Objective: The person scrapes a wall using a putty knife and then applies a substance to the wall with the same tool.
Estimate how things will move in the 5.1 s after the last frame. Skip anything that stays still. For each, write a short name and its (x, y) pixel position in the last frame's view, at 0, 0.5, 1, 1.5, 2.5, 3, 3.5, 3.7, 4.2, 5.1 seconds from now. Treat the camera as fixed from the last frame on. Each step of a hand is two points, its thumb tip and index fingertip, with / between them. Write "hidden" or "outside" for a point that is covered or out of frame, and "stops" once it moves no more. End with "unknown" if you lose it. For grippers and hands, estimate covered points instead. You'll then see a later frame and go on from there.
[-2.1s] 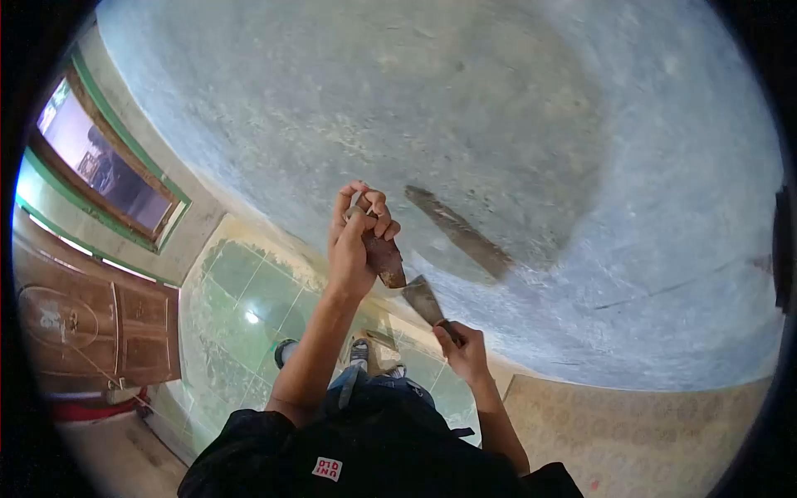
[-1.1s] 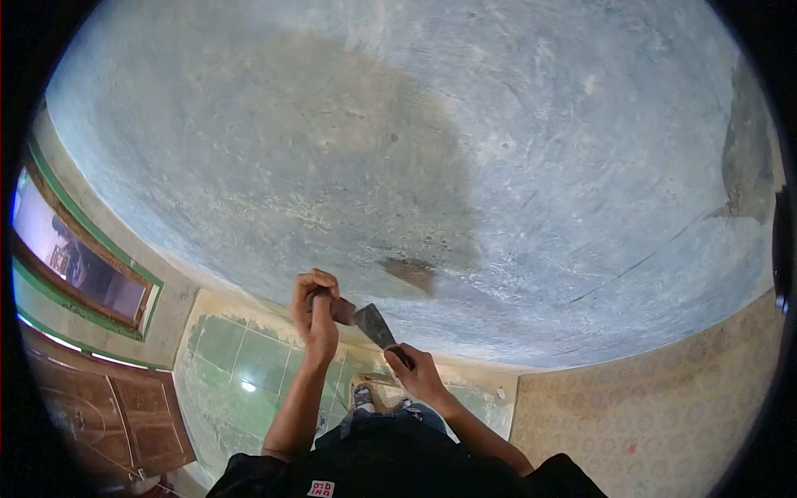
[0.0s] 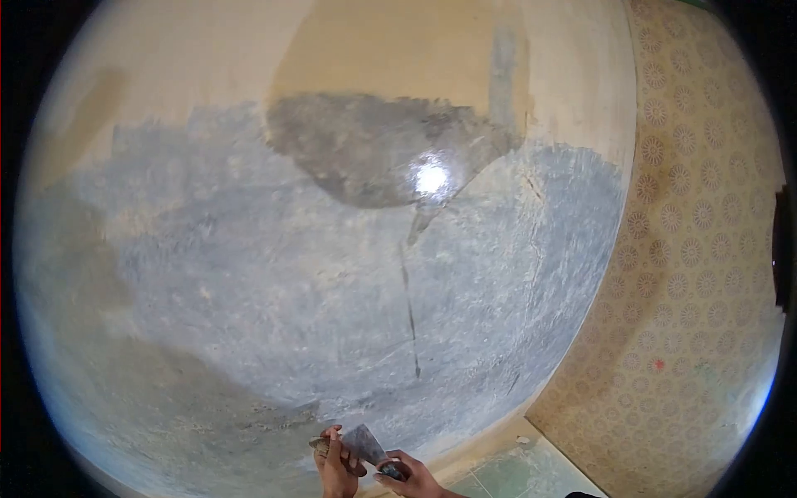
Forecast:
black-handled putty knife: (377, 456) (473, 373) (507, 272) (515, 201) (524, 181) (557, 212) (538, 184) stops
rusty scraper with wooden handle: (331, 449) (443, 417) (482, 340) (513, 276) (517, 238) (594, 178) (575, 138) (570, 141) (573, 140) (573, 147)
left hand: (332, 434)/(334, 430) (471, 417)/(457, 393) (511, 335)/(493, 306) (534, 212)/(533, 228) (550, 248)/(538, 244) (574, 167)/(618, 133) (573, 154)/(569, 136) (570, 155)/(560, 140) (570, 156)/(559, 144) (572, 159)/(562, 149)
right hand: (378, 473)/(376, 456) (468, 410)/(477, 372) (517, 311)/(515, 265) (527, 153)/(527, 130) (522, 196)/(527, 151) (542, 220)/(542, 185) (555, 193)/(560, 198) (544, 199)/(537, 218) (593, 185)/(556, 220) (586, 178)/(557, 223)

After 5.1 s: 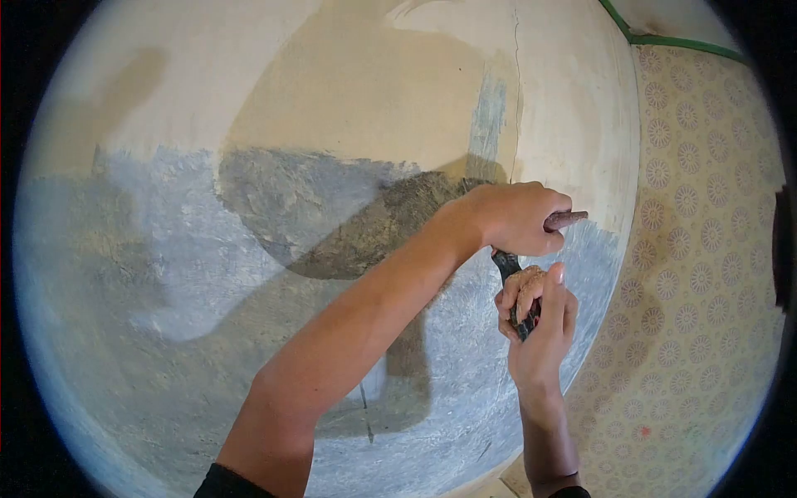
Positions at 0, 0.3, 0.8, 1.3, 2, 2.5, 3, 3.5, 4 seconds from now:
black-handled putty knife: (504, 260) (507, 258) (503, 235) (502, 229) (505, 199) (508, 203) (512, 164) (521, 167) (523, 149)
rusty scraper with wooden handle: (558, 220) (561, 213) (562, 191) (561, 191) (563, 155) (565, 163) (569, 126) (570, 125) (572, 115)
left hand: (554, 235)/(545, 223) (556, 236)/(545, 221) (559, 214)/(549, 199) (559, 215)/(550, 199) (563, 181)/(551, 167) (563, 186)/(554, 171) (566, 152)/(558, 136) (567, 147)/(561, 134) (570, 140)/(560, 127)
right hand: (562, 264)/(522, 314) (574, 255)/(535, 309) (570, 234)/(532, 296) (569, 236)/(528, 293) (574, 197)/(535, 251) (586, 189)/(547, 249) (586, 153)/(547, 208) (589, 147)/(560, 203) (596, 129)/(566, 182)

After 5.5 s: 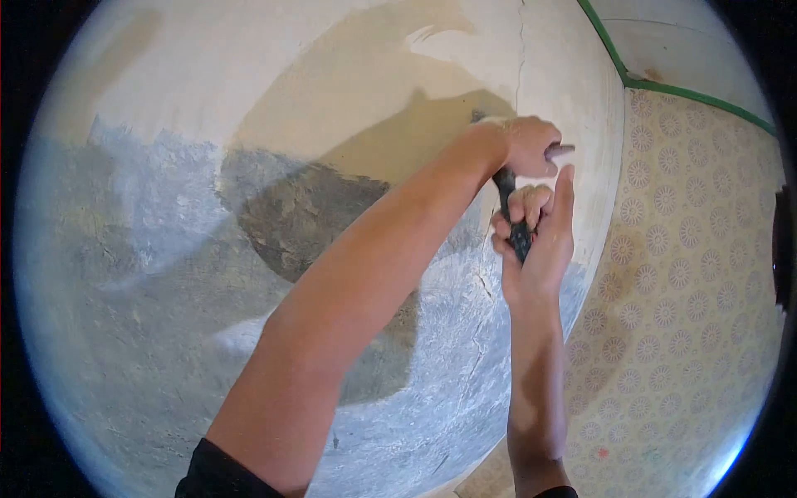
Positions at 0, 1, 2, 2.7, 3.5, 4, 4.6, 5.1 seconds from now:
black-handled putty knife: (504, 181) (471, 290) (478, 278) (481, 274) (499, 200) (491, 205) (494, 224) (466, 275)
rusty scraper with wooden handle: (554, 151) (533, 254) (533, 233) (537, 226) (551, 171) (546, 175) (545, 188) (525, 230)
left hand: (548, 173)/(544, 158) (528, 275)/(518, 256) (522, 252)/(516, 238) (530, 251)/(519, 234) (548, 194)/(535, 181) (540, 197)/(533, 181) (540, 212)/(531, 192) (519, 250)/(510, 231)
right hand: (573, 174)/(539, 221) (543, 289)/(500, 338) (562, 275)/(513, 324) (568, 273)/(517, 322) (584, 197)/(540, 251) (571, 197)/(531, 253) (593, 226)/(541, 280) (559, 270)/(509, 327)

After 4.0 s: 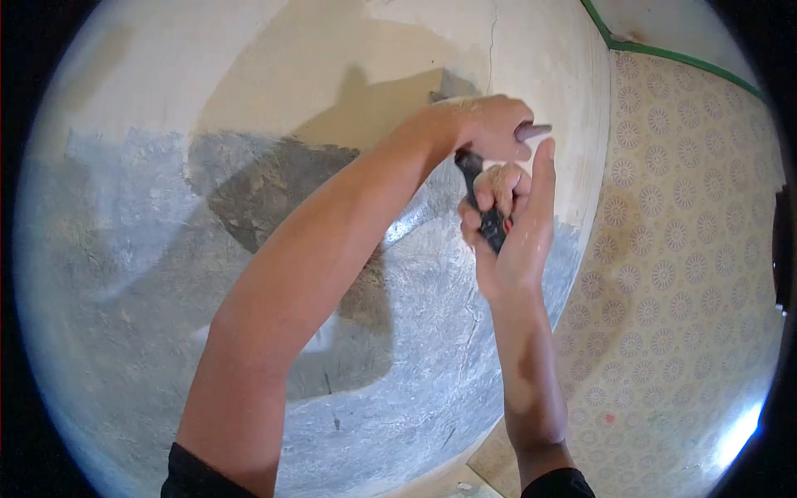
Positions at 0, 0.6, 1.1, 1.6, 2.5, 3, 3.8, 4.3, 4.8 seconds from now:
black-handled putty knife: (468, 163) (473, 183) (448, 238) (452, 219) (462, 209) (459, 159) (447, 197) (461, 201) (450, 173)
rusty scraper with wooden handle: (527, 131) (527, 145) (509, 189) (516, 177) (519, 164) (516, 120) (511, 155) (511, 155) (511, 132)
left hand: (522, 154)/(513, 138) (524, 169)/(513, 150) (503, 209)/(493, 191) (504, 199)/(498, 178) (512, 190)/(503, 170) (510, 146)/(502, 127) (499, 177)/(493, 164) (499, 180)/(489, 161) (500, 172)/(487, 148)
right hand: (552, 147)/(512, 208) (578, 176)/(526, 237) (545, 225)/(495, 290) (557, 219)/(498, 278) (561, 199)/(510, 255) (558, 146)/(511, 202) (554, 176)/(505, 248) (569, 181)/(524, 249) (552, 149)/(510, 226)

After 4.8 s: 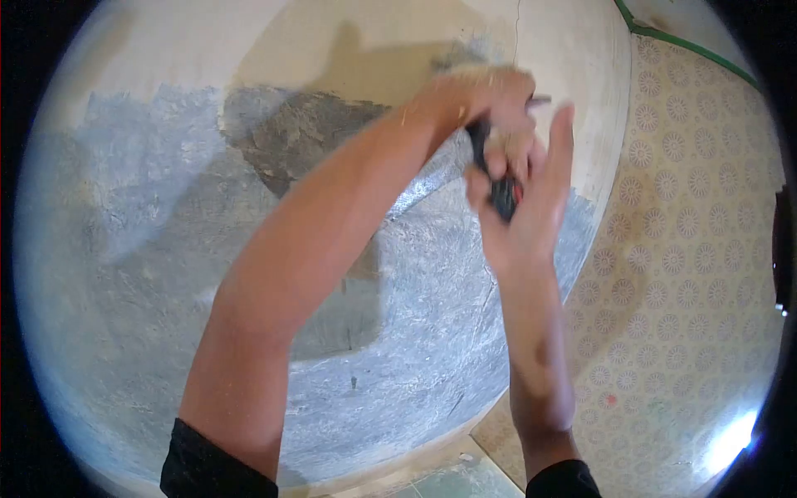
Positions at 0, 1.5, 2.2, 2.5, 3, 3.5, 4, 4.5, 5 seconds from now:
black-handled putty knife: (479, 133) (418, 412) (354, 427) (339, 434) (334, 405) (414, 328) (511, 233) (480, 230) (503, 244)
rusty scraper with wooden handle: (536, 101) (268, 486) (321, 446) (327, 452) (324, 423) (404, 345) (571, 198) (527, 209) (545, 217)
left hand: (525, 138)/(512, 115) (280, 489)/(280, 491) (340, 451)/(334, 449) (347, 450)/(347, 441) (338, 423)/(335, 414) (419, 351)/(410, 345) (562, 223)/(541, 219) (508, 218)/(520, 196) (533, 230)/(537, 206)
right hand: (577, 115)/(538, 181) (405, 437)/(400, 429) (346, 459)/(363, 423) (334, 471)/(348, 431) (339, 430)/(340, 418) (409, 380)/(430, 344) (509, 254)/(513, 249) (466, 248)/(487, 219) (495, 256)/(511, 228)

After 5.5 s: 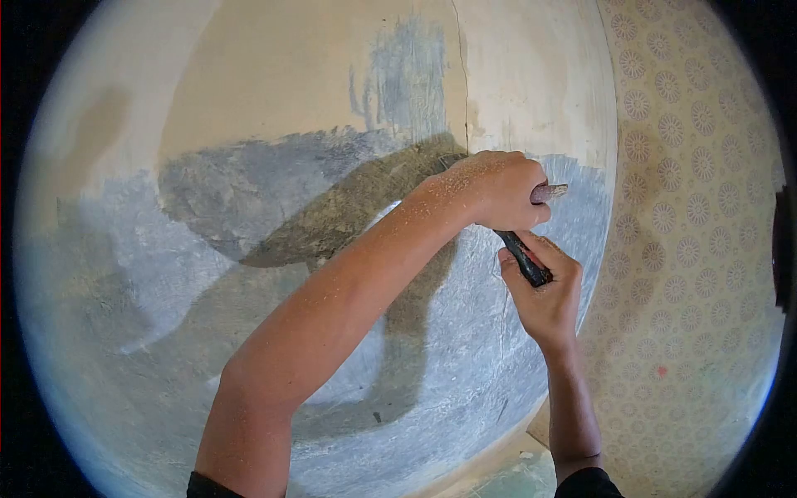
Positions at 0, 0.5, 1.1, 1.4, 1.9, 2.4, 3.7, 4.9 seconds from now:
black-handled putty knife: (506, 235) (487, 232) (492, 234) (490, 229) (493, 196) (507, 213) (496, 192) (487, 145)
rusty scraper with wooden handle: (545, 193) (532, 190) (540, 186) (541, 185) (546, 160) (555, 175) (550, 152) (542, 111)
left hand: (535, 212)/(516, 205) (521, 207)/(499, 198) (533, 208)/(512, 205) (536, 208)/(516, 199) (542, 185)/(520, 179) (548, 196)/(527, 189) (542, 174)/(525, 165) (532, 138)/(507, 135)
right hand: (508, 260)/(512, 231) (490, 250)/(495, 212) (495, 257)/(499, 229) (497, 257)/(500, 223) (499, 229)/(505, 199) (517, 236)/(519, 209) (504, 217)/(505, 186) (496, 173)/(498, 150)

